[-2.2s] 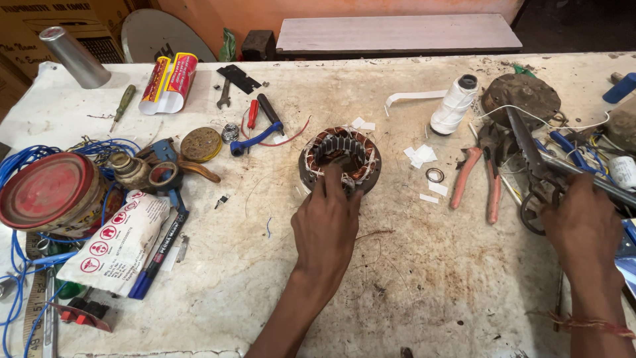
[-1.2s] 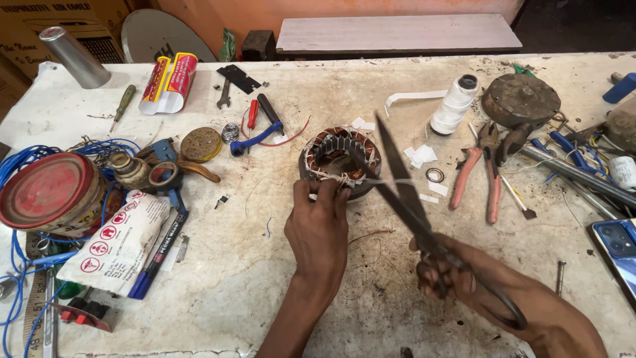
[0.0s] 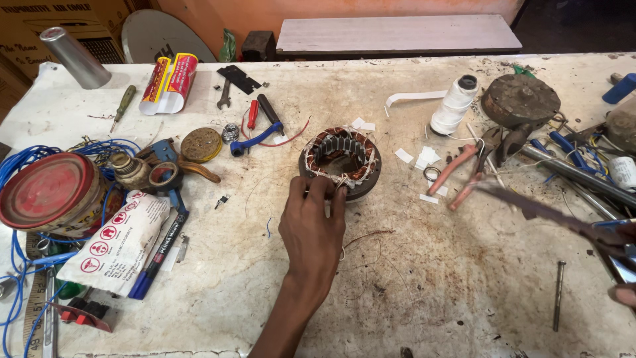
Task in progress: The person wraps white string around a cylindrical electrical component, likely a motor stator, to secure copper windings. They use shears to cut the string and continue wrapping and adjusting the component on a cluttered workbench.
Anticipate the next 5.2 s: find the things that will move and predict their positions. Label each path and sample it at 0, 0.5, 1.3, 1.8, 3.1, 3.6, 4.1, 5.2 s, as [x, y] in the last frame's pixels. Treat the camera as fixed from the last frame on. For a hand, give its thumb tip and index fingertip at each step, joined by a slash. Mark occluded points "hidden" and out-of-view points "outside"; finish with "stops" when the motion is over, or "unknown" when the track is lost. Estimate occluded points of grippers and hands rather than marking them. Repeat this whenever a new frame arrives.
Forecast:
large metal shears: [576, 227] [537, 217] [417, 264] [376, 229] [435, 181] [444, 189] stops
copper-wound motor stator: [340, 159] [340, 159] [340, 159] [340, 159] [340, 159] [340, 159] [340, 159] [343, 133]
piece of white string: [343, 253] [339, 249] [330, 242] [333, 244] [330, 242] [356, 237] [338, 177] hidden
left hand: [341, 192]/[331, 188] [326, 182]/[326, 183] [338, 156]/[331, 160] [327, 173]/[332, 186] [327, 177]/[335, 194] [373, 199]/[377, 229] [268, 160]/[272, 179] [263, 145]/[231, 120]
right hand: [571, 296]/[562, 235] [554, 298]/[536, 231] [467, 278]/[407, 295] [437, 227]/[348, 253] [452, 207]/[461, 194] [385, 215]/[379, 204] [499, 156]/[503, 156] [340, 148]/[344, 133]

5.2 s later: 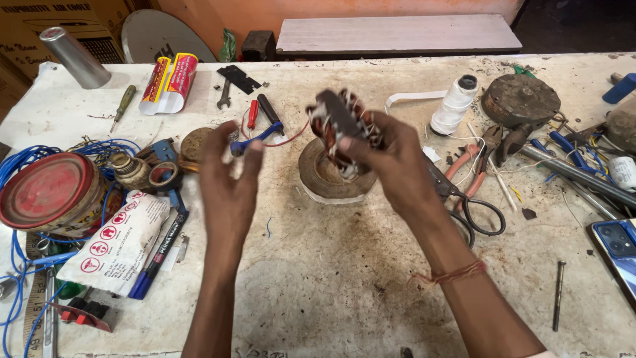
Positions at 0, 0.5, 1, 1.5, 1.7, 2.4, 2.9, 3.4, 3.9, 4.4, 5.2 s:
copper-wound motor stator: [343, 132] [338, 136] [361, 136] [341, 154] [343, 156] [350, 156] stops
left hand: [263, 145]/[231, 119] [340, 193]/[288, 126] [161, 126]/[170, 125] [330, 198]/[324, 153] [334, 199]/[330, 157] [346, 161]/[341, 132] [351, 150]/[350, 108] [360, 147]/[355, 104] [359, 116]/[358, 96] [351, 144]/[347, 120] [391, 44]/[399, 83]
right hand: [340, 148]/[344, 133] [373, 128]/[363, 127] [402, 123]/[387, 116] [378, 137]/[354, 141] [385, 125]/[370, 139] [357, 144]/[353, 115] [519, 76]/[501, 82] [394, 155]/[419, 120] [346, 176]/[346, 157] [370, 124]/[364, 129] [436, 102]/[424, 87]

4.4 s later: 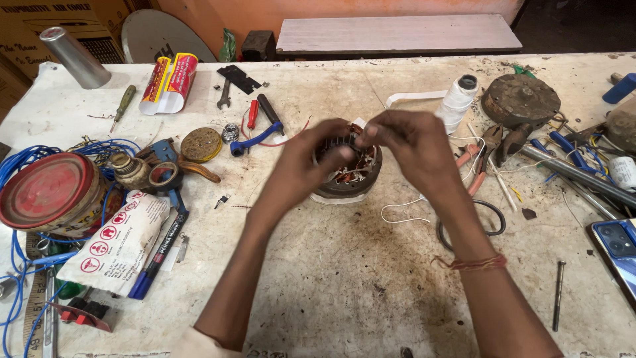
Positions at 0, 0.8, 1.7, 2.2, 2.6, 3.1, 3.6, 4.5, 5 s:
copper-wound motor stator: [348, 161] [348, 161] [346, 150] [341, 146] [340, 151] stops
left hand: [351, 148]/[347, 124] [391, 48]/[399, 87] [357, 184]/[351, 156] [339, 182]/[341, 161] [340, 177]/[341, 160] [340, 170]/[341, 159] [323, 193]/[334, 159] [323, 181]/[331, 160] [330, 178]/[329, 160]
right hand: [370, 129]/[363, 134] [437, 106]/[424, 91] [439, 162]/[433, 160] [346, 185]/[339, 149] [359, 181]/[350, 161] [353, 174]/[351, 160] [336, 197]/[335, 162] [345, 184]/[346, 169] [343, 189]/[347, 165]

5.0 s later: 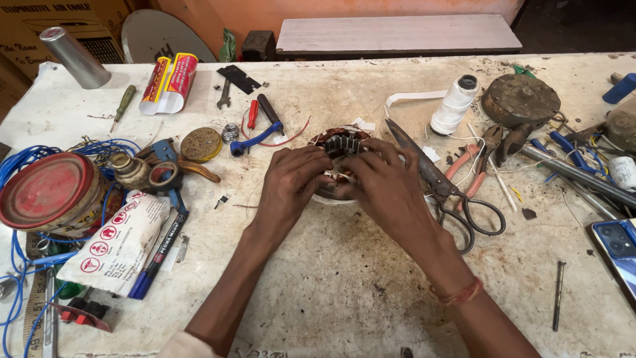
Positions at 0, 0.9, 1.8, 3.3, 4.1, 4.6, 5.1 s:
left hand: [329, 180]/[328, 163] [318, 175]/[328, 162] [295, 118]/[300, 91] [361, 38]/[377, 60] unknown
right hand: [342, 192]/[346, 168] [335, 181]/[333, 162] [333, 144]/[350, 103] [364, 87]/[369, 83] [368, 20]/[355, 36] outside/[398, 2] [367, 86]/[362, 83]

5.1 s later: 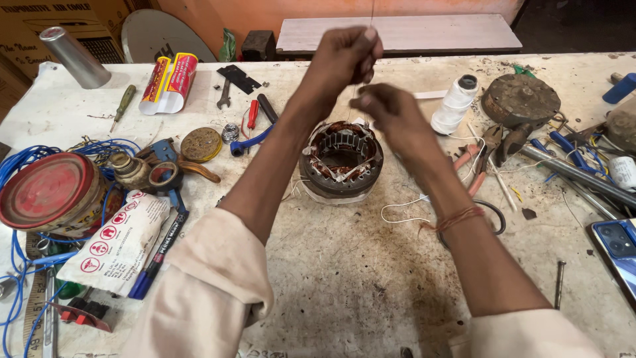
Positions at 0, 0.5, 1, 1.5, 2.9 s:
left hand: [388, 15]/[389, 51] [345, 42]/[353, 49] [345, 96]/[347, 92] [326, 137]/[318, 117] [324, 140]/[314, 125]
right hand: [365, 95]/[360, 91] [360, 80]/[351, 87] [361, 117]/[372, 107] [364, 136]/[377, 119] [351, 175]/[381, 140]

